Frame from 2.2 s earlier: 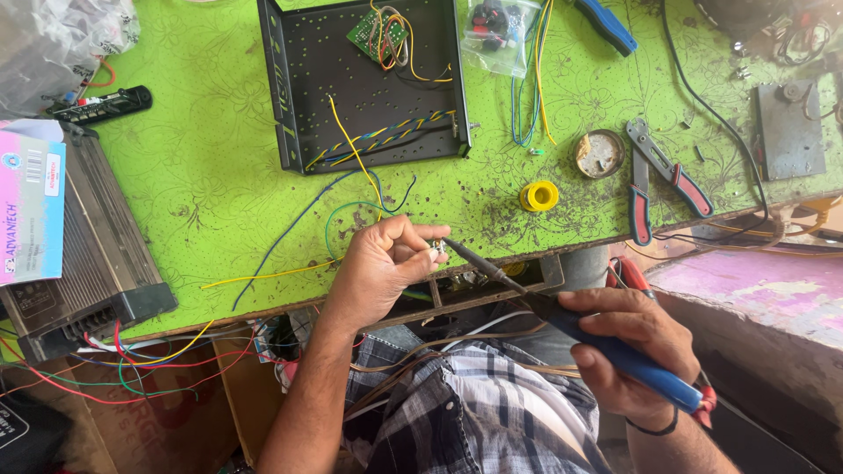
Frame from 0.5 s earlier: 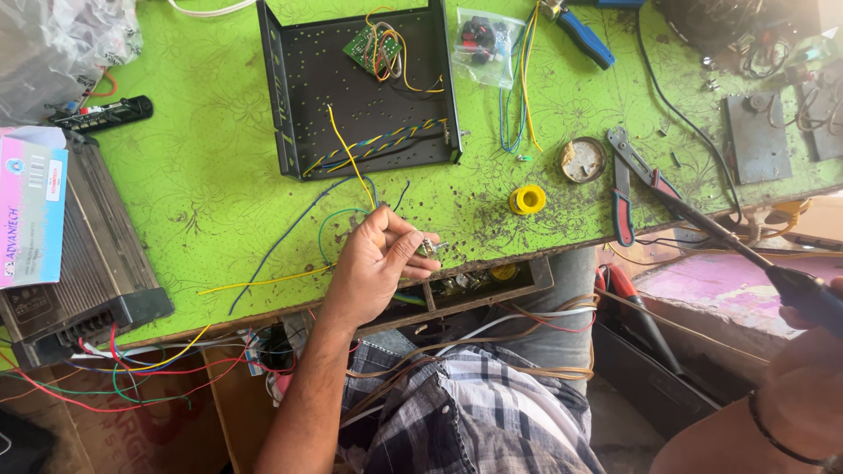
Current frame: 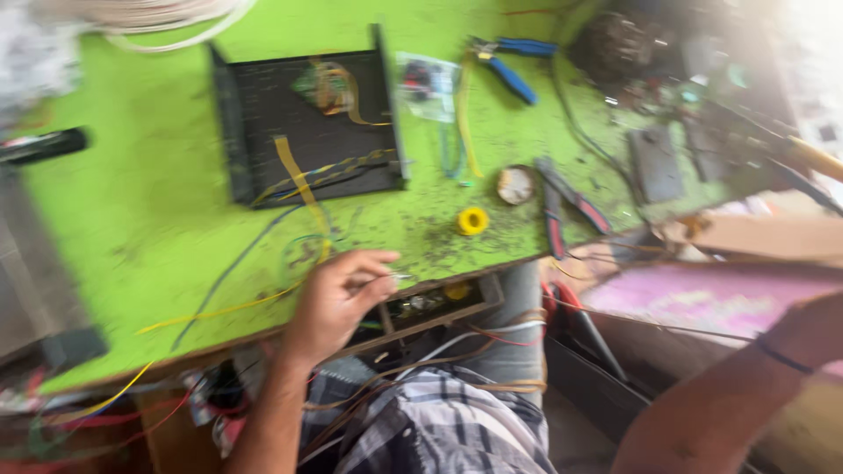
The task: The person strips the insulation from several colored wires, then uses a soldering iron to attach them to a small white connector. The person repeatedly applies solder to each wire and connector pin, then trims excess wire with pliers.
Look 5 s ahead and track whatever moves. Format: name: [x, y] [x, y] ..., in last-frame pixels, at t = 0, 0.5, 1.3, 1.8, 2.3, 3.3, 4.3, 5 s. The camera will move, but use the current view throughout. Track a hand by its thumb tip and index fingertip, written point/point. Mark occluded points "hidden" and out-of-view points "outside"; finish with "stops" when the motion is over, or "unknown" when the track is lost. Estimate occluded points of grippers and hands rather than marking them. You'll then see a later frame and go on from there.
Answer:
small white pinned connector: [393, 276] [414, 277] [446, 261] [413, 253] [409, 253] [385, 259] [389, 261] [393, 260]
dark blue wire: [270, 226] [270, 226] [287, 237] [405, 296] [375, 266] [361, 278] hidden hidden
yellow wire: [323, 257] [323, 257] [323, 257] [241, 357] [250, 344] stops
green wire: [292, 248] [323, 261] [370, 281] [326, 262] [305, 246] [300, 244] [298, 241] [300, 235]
left hand: [389, 283]/[387, 281] [420, 296]/[416, 283] [336, 230]/[328, 209] [409, 301]/[410, 291] [393, 266]/[394, 259] [378, 273]/[374, 278] [381, 270]/[375, 277] [386, 266]/[381, 274]
right hand: [772, 265]/[826, 252] [662, 241]/[741, 201] [432, 270]/[435, 239] [411, 264]/[415, 239] [412, 268]/[413, 238] [401, 269]/[397, 254] [508, 271]/[509, 256] [764, 181]/[741, 177]

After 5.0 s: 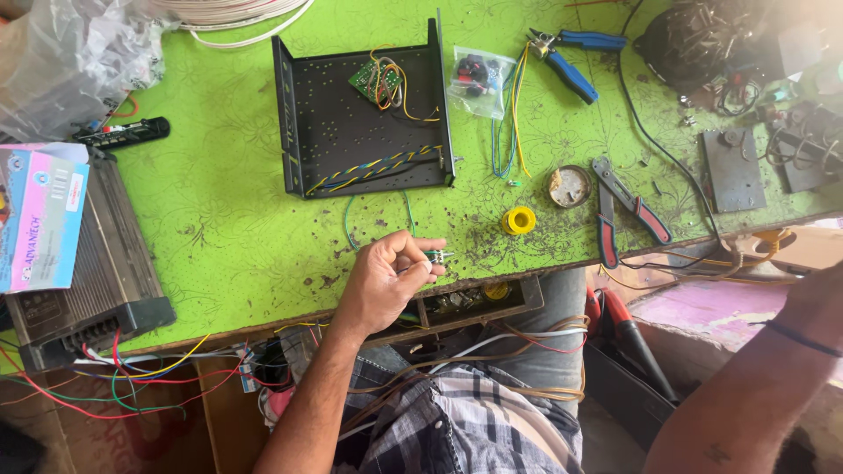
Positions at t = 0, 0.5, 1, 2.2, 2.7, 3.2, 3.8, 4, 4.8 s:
blue-handled soldering iron: hidden hidden [728, 291] [658, 260] [672, 279] [567, 320] [549, 314] [548, 313] [564, 310]
right hand: outside/[837, 190] outside [760, 300]/[776, 291] [686, 260]/[688, 256] [705, 277]/[705, 270] [572, 330]/[583, 313] [554, 324]/[564, 308] [554, 325]/[565, 306] [578, 327]/[585, 307]

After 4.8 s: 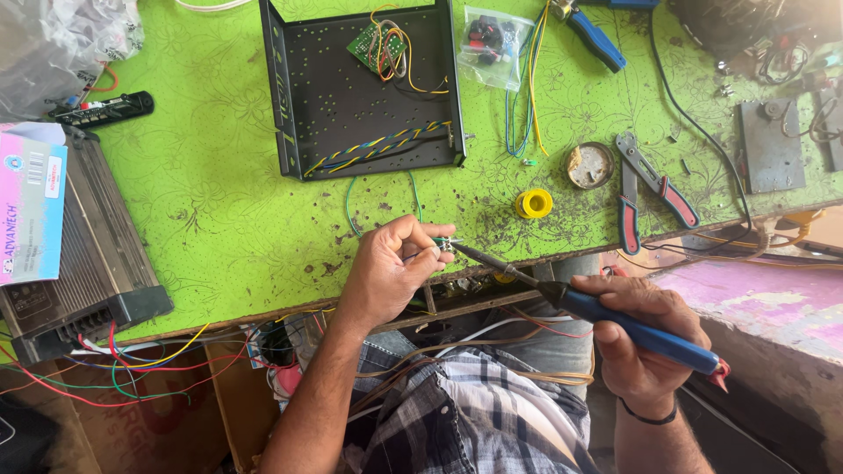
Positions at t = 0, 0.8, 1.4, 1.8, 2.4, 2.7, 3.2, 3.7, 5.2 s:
blue-handled soldering iron: [585, 305] [556, 223] [514, 189] [551, 243] [592, 282] outside outside stops
small white pinned connector: [444, 244] [454, 258] [457, 223] stops
red and black wire stripper: [643, 184] [643, 184] [643, 184] [643, 184] [643, 184] [643, 184] [643, 184] [679, 182] [478, 334]
dark blue wire: hidden hidden [298, 271] [358, 249] [363, 243] [363, 224] [337, 235] [325, 234] [349, 232]
green wire: [348, 211] [351, 216] [351, 224] [355, 232] stops
left hand: [436, 248]/[431, 256] [436, 264]/[431, 267] [113, 349]/[124, 310] [439, 298]/[439, 278] [454, 311]/[451, 295] [370, 301]/[369, 281] [361, 307]/[356, 296] [374, 308]/[372, 299] [445, 319]/[444, 306]
right hand: [599, 324]/[607, 301] [485, 280]/[486, 254] [477, 245]/[464, 234] [476, 283]/[490, 252] [562, 290]/[569, 286] outside outside [663, 193]/[689, 166] [464, 346]/[473, 312]

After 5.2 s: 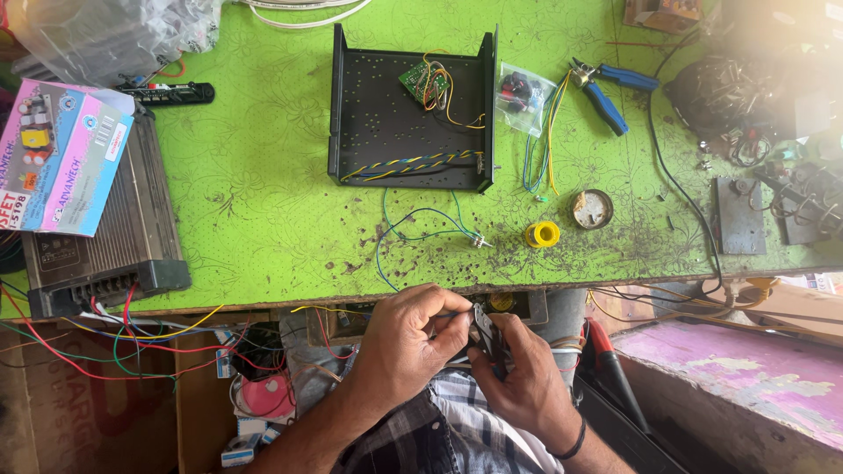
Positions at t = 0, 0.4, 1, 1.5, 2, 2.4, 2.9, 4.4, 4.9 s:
red and black wire stripper: [489, 340] [489, 340] [671, 240] [643, 219] [657, 225] stops
round flux tin: [593, 208] [593, 208] [593, 208] [593, 208] [489, 287] [483, 293] [487, 290] [587, 228] [587, 228]
dark blue wire: [389, 230] [390, 231] [379, 234] [385, 242] [386, 250] [384, 250] [383, 250] [366, 245] [368, 248]
green wire: [396, 233] [396, 233] [396, 233] [396, 233] [396, 233] [396, 233] [396, 233] [384, 214] [386, 214]
left hand: [465, 319]/[465, 308] [466, 318]/[463, 307] [456, 301]/[452, 292] [465, 307]/[458, 290] [468, 300]/[459, 291] [449, 300]/[442, 298] [449, 294]/[443, 295] [456, 251]/[450, 255] [458, 255]/[451, 258]
right hand: [471, 353]/[483, 321] [480, 353]/[489, 336] [633, 245]/[685, 226] [597, 230]/[649, 191] [477, 310]/[508, 258] [468, 317]/[495, 265] [475, 316]/[506, 264] [747, 295]/[764, 291] [720, 319]/[728, 322]

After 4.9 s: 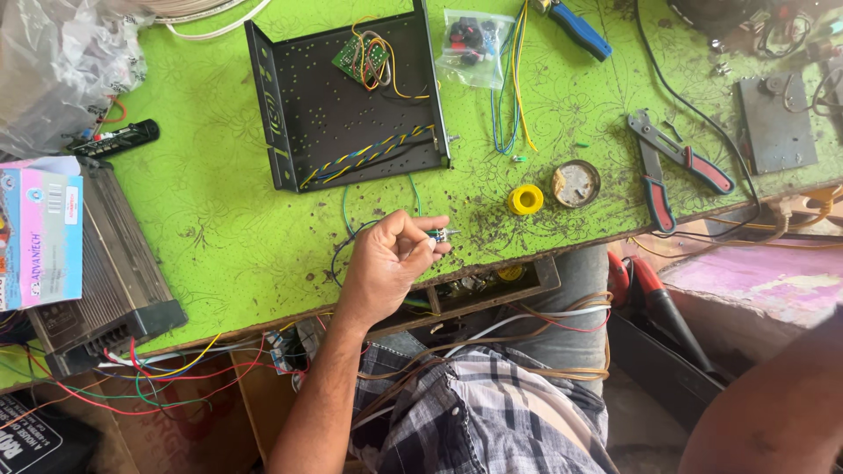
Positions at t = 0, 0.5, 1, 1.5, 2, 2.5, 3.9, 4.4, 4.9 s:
blue-handled soldering iron: hidden [711, 284] [671, 251] [671, 251] [682, 265] [555, 303] [552, 296] [549, 296] [562, 302]
right hand: [760, 254]/[772, 255] [769, 290]/[767, 291] [713, 254]/[725, 252] [712, 251]/[724, 250] [725, 263]/[736, 266] [574, 321]/[589, 303] [573, 319]/[585, 297] [568, 315]/[582, 298] [587, 322]/[599, 302]

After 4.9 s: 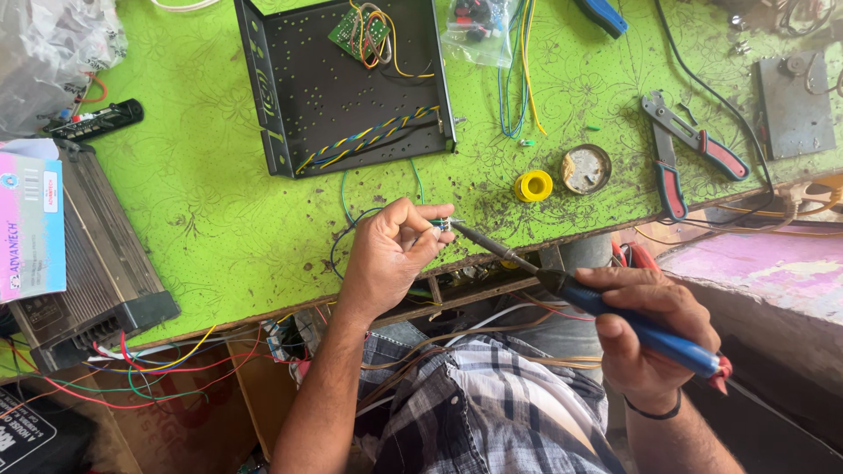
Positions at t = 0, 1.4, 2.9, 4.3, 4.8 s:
blue-handled soldering iron: [582, 296] [511, 177] [606, 141] hidden hidden
yellow solder spool: [533, 186] [425, 224] [512, 189] [497, 190] [497, 190]
green wire: [342, 201] [343, 206] [343, 204] [354, 220] [354, 220]
left hand: [441, 233]/[429, 239] [425, 223]/[440, 221] [435, 227]/[444, 208] [405, 329]/[394, 304] [433, 310]/[425, 299]
right hand: [603, 315]/[614, 294] [439, 251]/[441, 208] [485, 218]/[517, 177] unknown

